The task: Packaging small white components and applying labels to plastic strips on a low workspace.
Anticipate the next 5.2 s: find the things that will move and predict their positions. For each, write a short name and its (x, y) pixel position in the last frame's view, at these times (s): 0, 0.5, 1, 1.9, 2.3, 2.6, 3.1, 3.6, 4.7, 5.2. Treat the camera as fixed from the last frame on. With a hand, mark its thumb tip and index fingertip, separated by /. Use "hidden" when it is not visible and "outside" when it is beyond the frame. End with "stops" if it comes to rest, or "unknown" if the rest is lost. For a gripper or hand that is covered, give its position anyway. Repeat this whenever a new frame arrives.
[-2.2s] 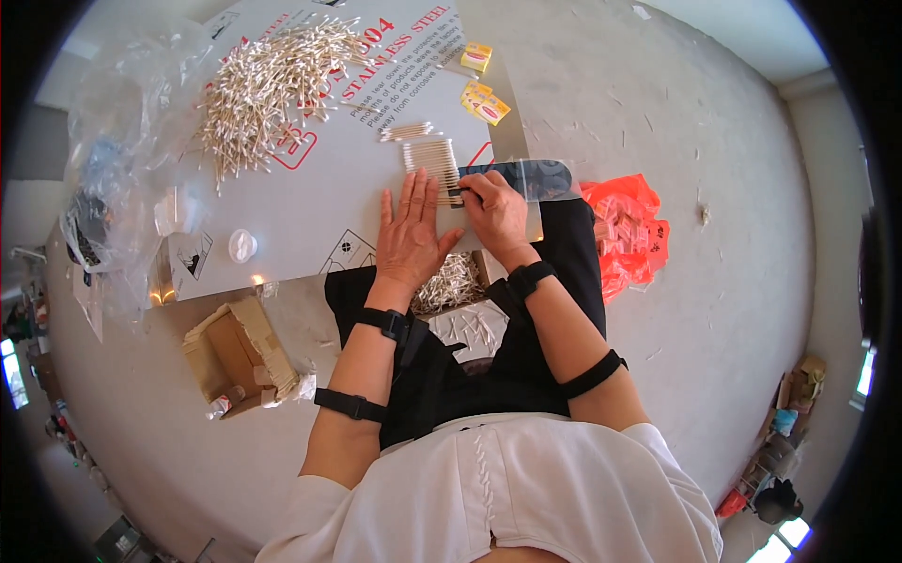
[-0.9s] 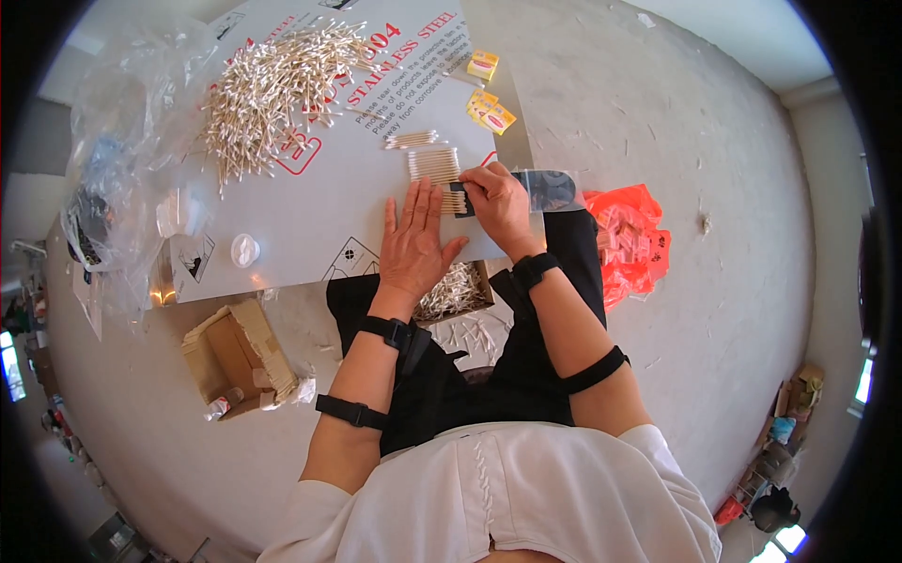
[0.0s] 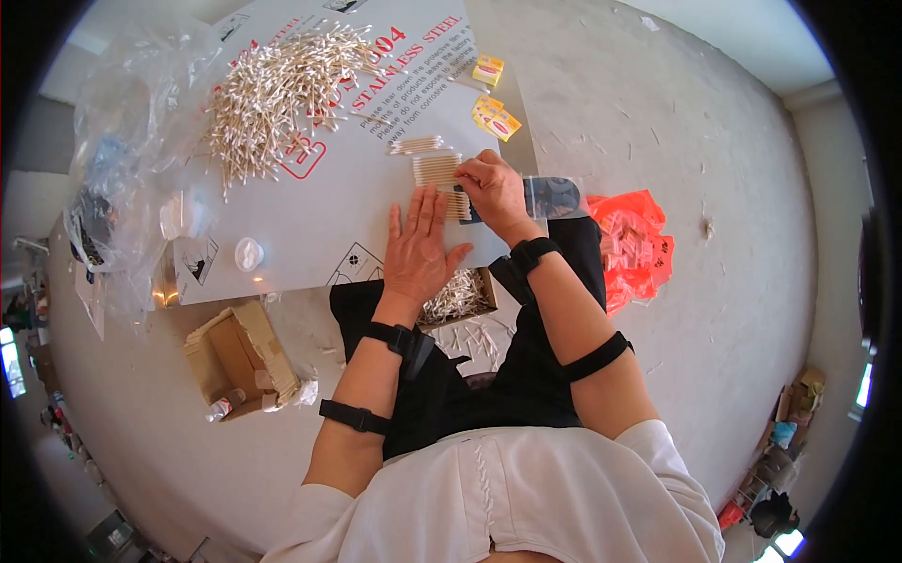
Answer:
row of cotton swabs: (452, 203) (454, 203) (457, 201) (469, 198) (504, 200) (513, 199) (503, 196) (510, 195) (538, 199) (527, 197)
right hand: (460, 177)/(459, 173) (458, 186)/(458, 186) (467, 219)/(461, 188) (472, 214)/(467, 186) (520, 205)/(519, 186) (529, 193)/(530, 193) (515, 186)/(520, 179) (518, 189)/(531, 177) (568, 209)/(564, 216) (542, 188)/(538, 191)

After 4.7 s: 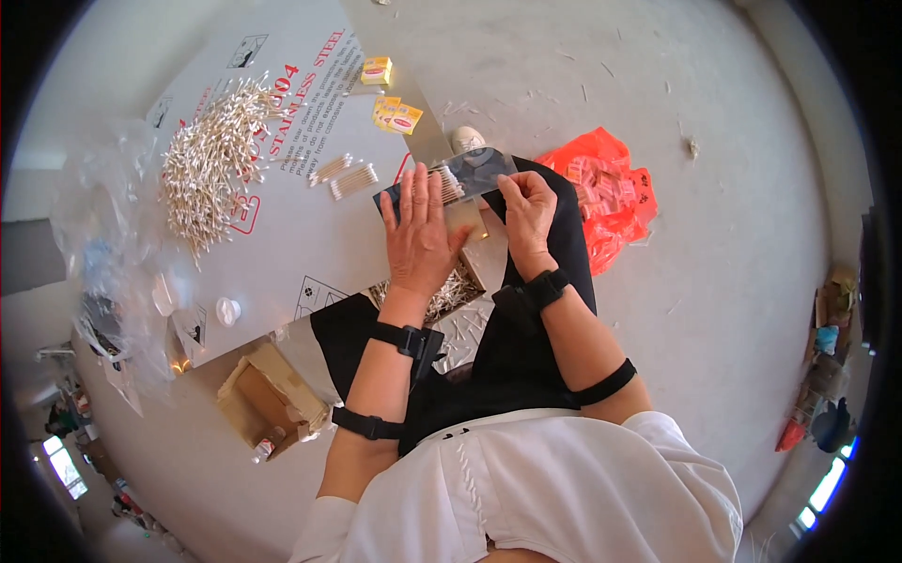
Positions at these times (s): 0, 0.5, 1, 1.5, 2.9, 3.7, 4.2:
yellow paper label: (406, 120) (406, 120) (406, 120) (406, 120) (406, 120) (388, 131) (375, 140)
left hand: (470, 222)/(433, 174) (433, 192)/(393, 159) (405, 172)/(389, 149) (414, 169)/(396, 145) (426, 185)/(401, 153) (377, 129)/(366, 131) (362, 126)/(363, 134)
right hand: (501, 178)/(502, 186) (470, 165)/(469, 169) (460, 163)/(459, 166) (467, 167)/(461, 170) (460, 171)/(456, 172) (458, 170)/(453, 173) (462, 135)/(481, 113)

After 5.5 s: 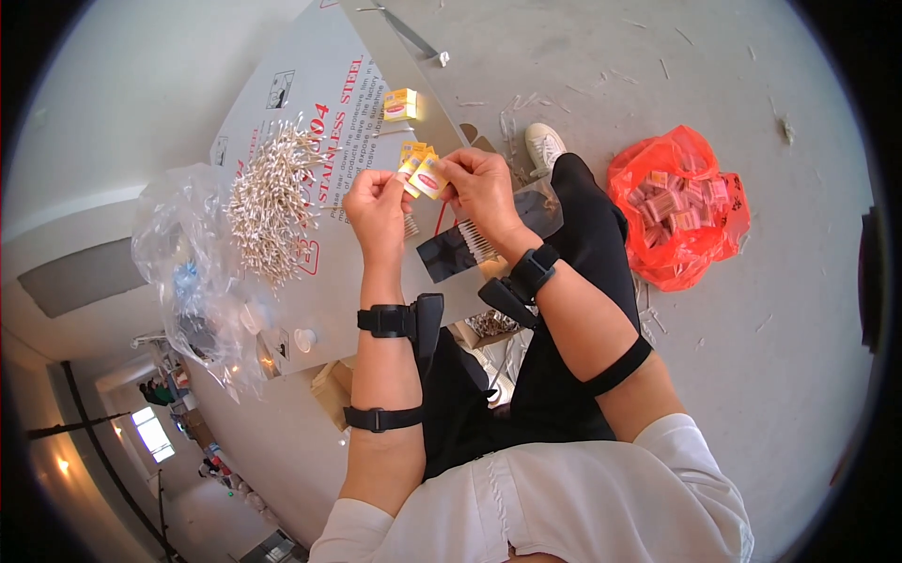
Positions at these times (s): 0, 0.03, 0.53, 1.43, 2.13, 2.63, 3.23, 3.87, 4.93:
small clear plastic bag: (533, 211) (533, 211) (533, 211) (533, 211) (518, 207) stops
row of cotton swabs: (478, 241) (478, 241) (478, 241) (478, 241) (495, 220) stops
yellow paper label: (409, 175) (408, 173) (390, 172) (415, 222) (461, 242) (478, 227) (485, 226) stops
left hand: (399, 171)/(401, 174) (396, 170)/(397, 173) (376, 165)/(384, 176) (417, 229)/(408, 220) (454, 232)/(452, 245) (468, 221)/(461, 236) (475, 220)/(471, 236) (501, 258)/(445, 226) (514, 270)/(467, 228)
right hand: (437, 161)/(435, 172) (438, 160)/(436, 170) (430, 172)/(436, 167) (423, 215)/(420, 203) (527, 190)/(543, 185) (508, 199)/(518, 198) (506, 204)/(514, 198) (514, 205)/(521, 206) (512, 205)/(520, 208)

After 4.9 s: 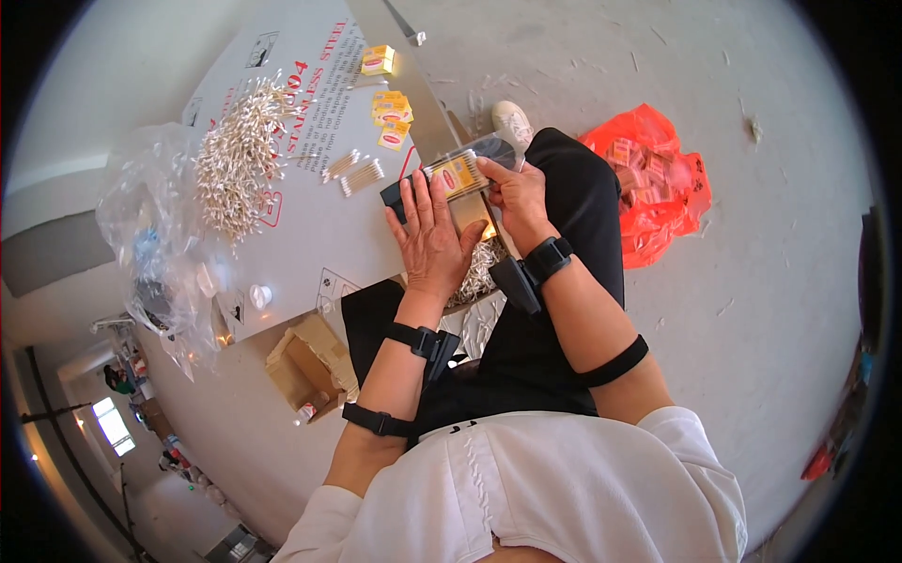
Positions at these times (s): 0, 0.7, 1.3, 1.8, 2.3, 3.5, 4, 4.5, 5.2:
row of cotton swabs: (362, 176) (362, 176) (362, 176) (362, 176) (365, 172) (348, 176) (366, 218) (385, 209) (365, 217)
left hand: (477, 221)/(432, 176) (354, 189)/(388, 187) (415, 205)/(399, 210) (384, 199)/(385, 202) (363, 188)/(359, 182) (321, 163)/(320, 144) (358, 200)/(336, 176) (421, 238)/(375, 195) (351, 214)/(330, 189)
right hand: (477, 158)/(485, 161) (392, 366)/(394, 342) (397, 350)/(394, 320) (388, 357)/(379, 331) (418, 280)/(423, 276) (359, 143)/(356, 130) (392, 184)/(383, 171) (420, 180)/(414, 172) (403, 174)/(400, 154)

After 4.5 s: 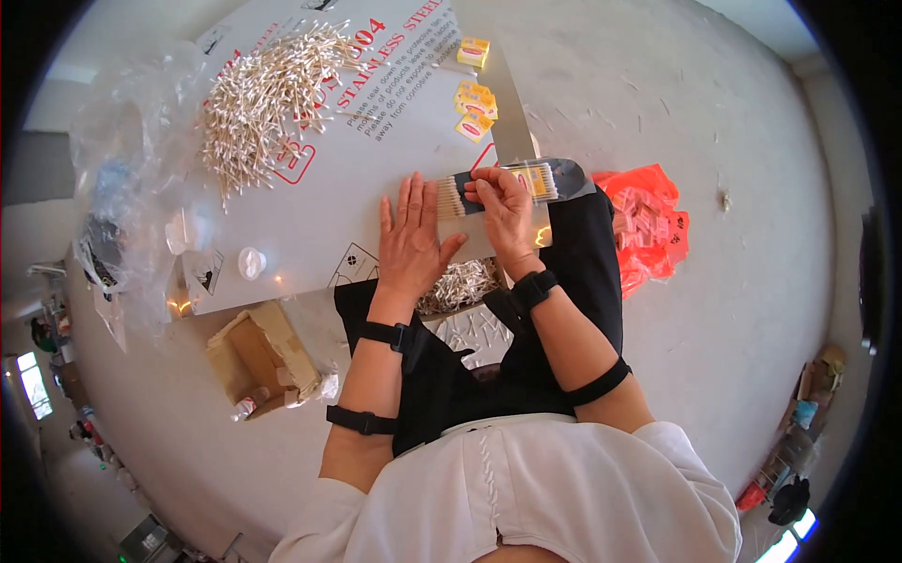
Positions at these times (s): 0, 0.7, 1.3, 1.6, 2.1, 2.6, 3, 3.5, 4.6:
left hand: (461, 235)/(429, 181) (414, 191)/(386, 160) (453, 225)/(423, 175) unknown
right hand: (481, 179)/(471, 170) (476, 167)/(466, 148) (484, 187)/(476, 176) (475, 209)/(474, 207) (473, 211)/(473, 209) (471, 209)/(472, 204) (469, 208)/(470, 198) (465, 206)/(466, 197) (464, 199)/(465, 192)

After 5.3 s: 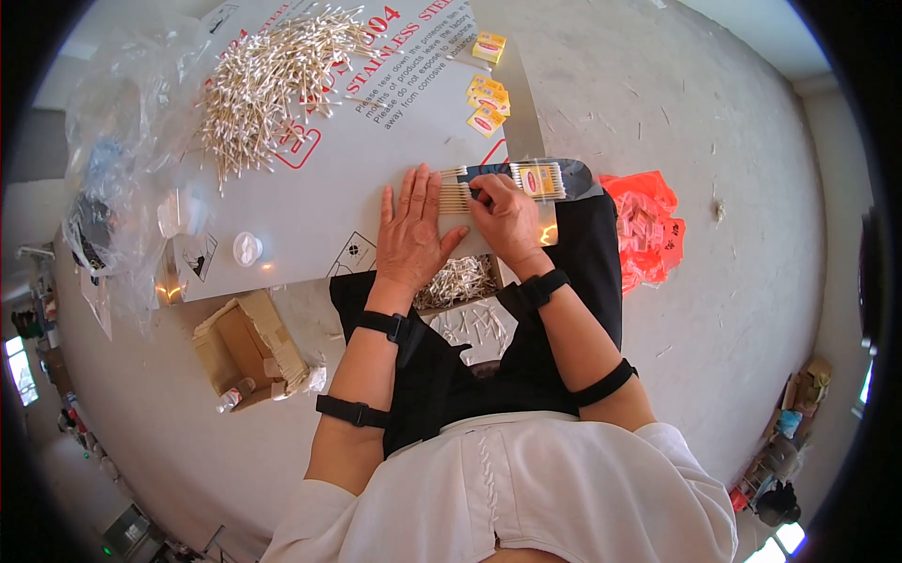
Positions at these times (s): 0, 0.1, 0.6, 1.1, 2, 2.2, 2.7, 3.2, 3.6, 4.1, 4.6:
single cotton swab: hidden hidden hidden hidden (478, 181) (465, 229) (455, 233) stops
right hand: (472, 199)/(476, 189) (474, 200)/(476, 188) (479, 193)/(480, 185) (474, 174)/(476, 175) (503, 180)/(509, 180) (489, 226)/(496, 224) (482, 252)/(484, 256) (491, 265)/(488, 266) (488, 261)/(485, 265) stops

